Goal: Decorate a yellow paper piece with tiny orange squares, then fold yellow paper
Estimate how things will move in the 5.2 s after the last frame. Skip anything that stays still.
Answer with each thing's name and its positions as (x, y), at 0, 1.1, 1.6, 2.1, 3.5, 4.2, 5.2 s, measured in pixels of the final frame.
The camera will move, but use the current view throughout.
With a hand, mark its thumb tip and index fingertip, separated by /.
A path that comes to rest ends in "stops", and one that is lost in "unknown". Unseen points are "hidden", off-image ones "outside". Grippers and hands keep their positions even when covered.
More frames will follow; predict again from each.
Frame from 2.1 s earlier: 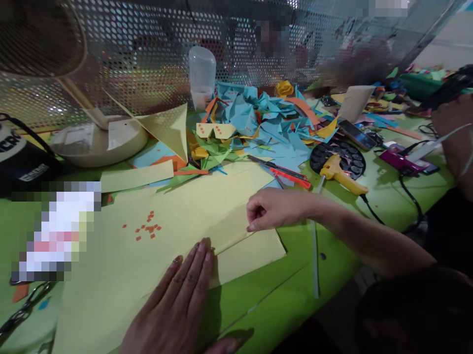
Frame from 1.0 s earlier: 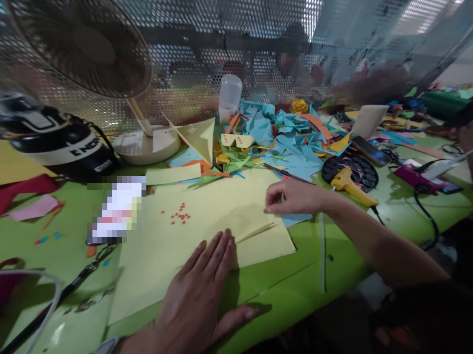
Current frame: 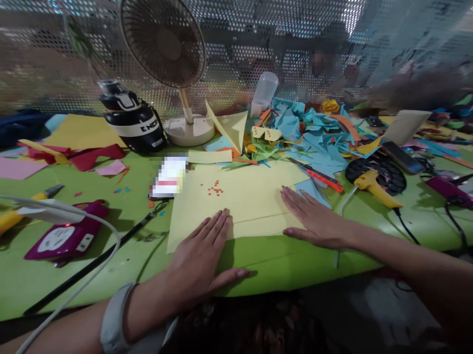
folded yellow paper triangle: (251, 207) (256, 208) (254, 206) (249, 207) (240, 212) (249, 210) (233, 214)
left hand: (245, 275)/(232, 222) (241, 275)/(234, 222) (252, 214)/(241, 217) (241, 216)/(240, 217) (221, 226)/(218, 220) (257, 229)/(228, 228) (217, 226)/(186, 241)
right hand: (286, 233)/(279, 195) (298, 211)/(320, 211) (256, 226)/(277, 224) (252, 221)/(277, 223) (251, 220)/(277, 222) (254, 219)/(277, 223) (256, 221)/(272, 220)

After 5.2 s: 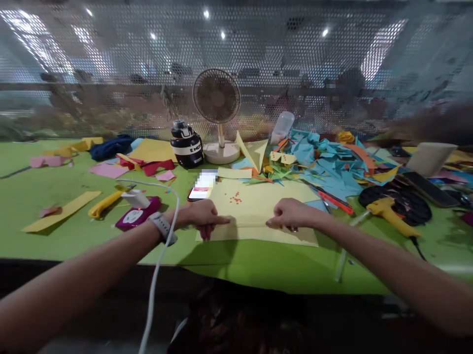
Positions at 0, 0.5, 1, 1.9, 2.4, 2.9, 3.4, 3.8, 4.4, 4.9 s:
folded yellow paper triangle: (248, 216) (255, 222) (269, 174) (261, 196) (271, 191) (268, 190) (270, 194) (272, 197) (273, 189) (274, 191)
left hand: (235, 223)/(210, 231) (168, 172)/(207, 201) (276, 177)/(273, 189) (265, 180)/(260, 190) (264, 183)/(278, 183) (274, 192)/(279, 188) (273, 192)/(279, 194) (275, 192)/(277, 199) (266, 184)/(272, 181) (267, 186)/(270, 186)
right hand: (265, 225)/(280, 227) (269, 225)/(275, 224) (276, 187)/(279, 193) (274, 211)/(259, 210) (278, 196)/(275, 192) (274, 197)/(273, 199) (274, 195)/(270, 193) (274, 196)/(270, 190) (285, 181)/(288, 180) (278, 187)/(276, 195)

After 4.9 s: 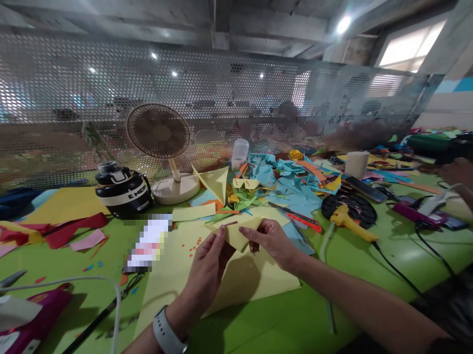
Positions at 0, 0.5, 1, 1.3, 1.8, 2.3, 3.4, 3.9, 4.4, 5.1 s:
left hand: (228, 230)/(234, 227) (226, 228)/(228, 235) (232, 233)/(234, 233) (234, 235)/(233, 242) (236, 235)/(232, 248) (237, 236)/(231, 251) (240, 239)/(228, 245) (243, 241)/(236, 238) (241, 242)/(239, 238) (244, 243)/(241, 239)
right hand: (241, 229)/(242, 236) (241, 229)/(244, 242) (243, 226)/(247, 240) (242, 228)/(246, 240) (243, 226)/(247, 232) (245, 224)/(252, 242) (243, 227)/(252, 240) (245, 222)/(252, 242) (235, 244)/(251, 254) (242, 240)/(253, 245)

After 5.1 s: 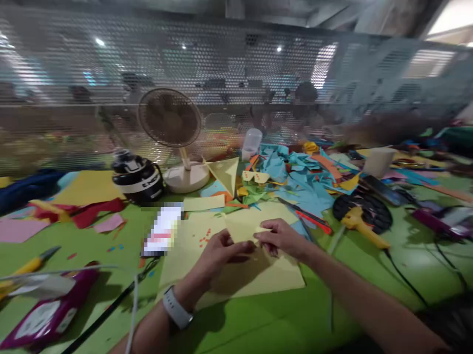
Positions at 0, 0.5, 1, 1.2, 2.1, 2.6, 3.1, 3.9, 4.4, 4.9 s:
folded yellow paper triangle: (244, 232) (244, 226) (247, 230) (244, 229) (245, 233) (227, 253) (243, 239) (256, 258) (261, 263) (259, 264)
left hand: (253, 244)/(250, 238) (254, 244)/(248, 232) (252, 248)/(246, 233) (247, 250)/(243, 232) (220, 236)/(232, 233) (230, 247)/(231, 248) (230, 239)/(226, 252) (240, 255)/(235, 265) (244, 261)/(239, 271) (242, 263)/(236, 275)
right hand: (251, 240)/(262, 245) (252, 240)/(263, 246) (264, 246)/(267, 253) (269, 245)/(271, 252) (251, 249)/(264, 263) (243, 255)/(248, 253) (251, 213)/(256, 238) (252, 195)/(254, 192) (240, 196)/(241, 192) (235, 194)/(236, 190)

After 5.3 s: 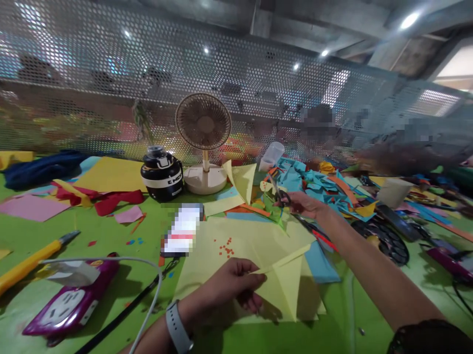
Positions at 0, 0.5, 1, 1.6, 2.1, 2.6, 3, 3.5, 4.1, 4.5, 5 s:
folded yellow paper triangle: (287, 276) (284, 269) (281, 262) (272, 248) (272, 243) (251, 228) (235, 216) (246, 223) stops
black-handled scissors: (279, 194) (305, 192) (325, 181) (297, 228) (301, 227) (284, 261) (277, 275) (272, 277) stops
left hand: (270, 276)/(259, 284) (269, 270)/(257, 279) (267, 267)/(256, 276) (258, 253)/(250, 264) (253, 247)/(252, 247) unknown
right hand: (278, 199)/(275, 200) (303, 202)/(303, 199) (316, 184)/(313, 186) (285, 242)/(291, 228) (282, 236)/(293, 229) (280, 273)/(288, 278) (269, 297)/(279, 295) (265, 296)/(273, 293) (263, 289)/(271, 293) stops

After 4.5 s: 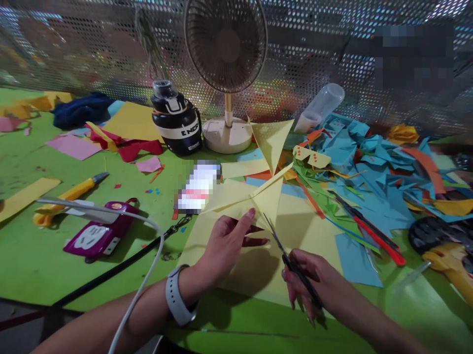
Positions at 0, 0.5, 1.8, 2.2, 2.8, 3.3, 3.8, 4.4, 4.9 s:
folded yellow paper triangle: (266, 201) (266, 201) (268, 202) (269, 202) (270, 202) (268, 209) (269, 213) stops
right hand: (276, 277)/(286, 281) (276, 273)/(282, 279) (274, 270)/(283, 280) (273, 271)/(282, 279) (272, 268)/(281, 277) stops

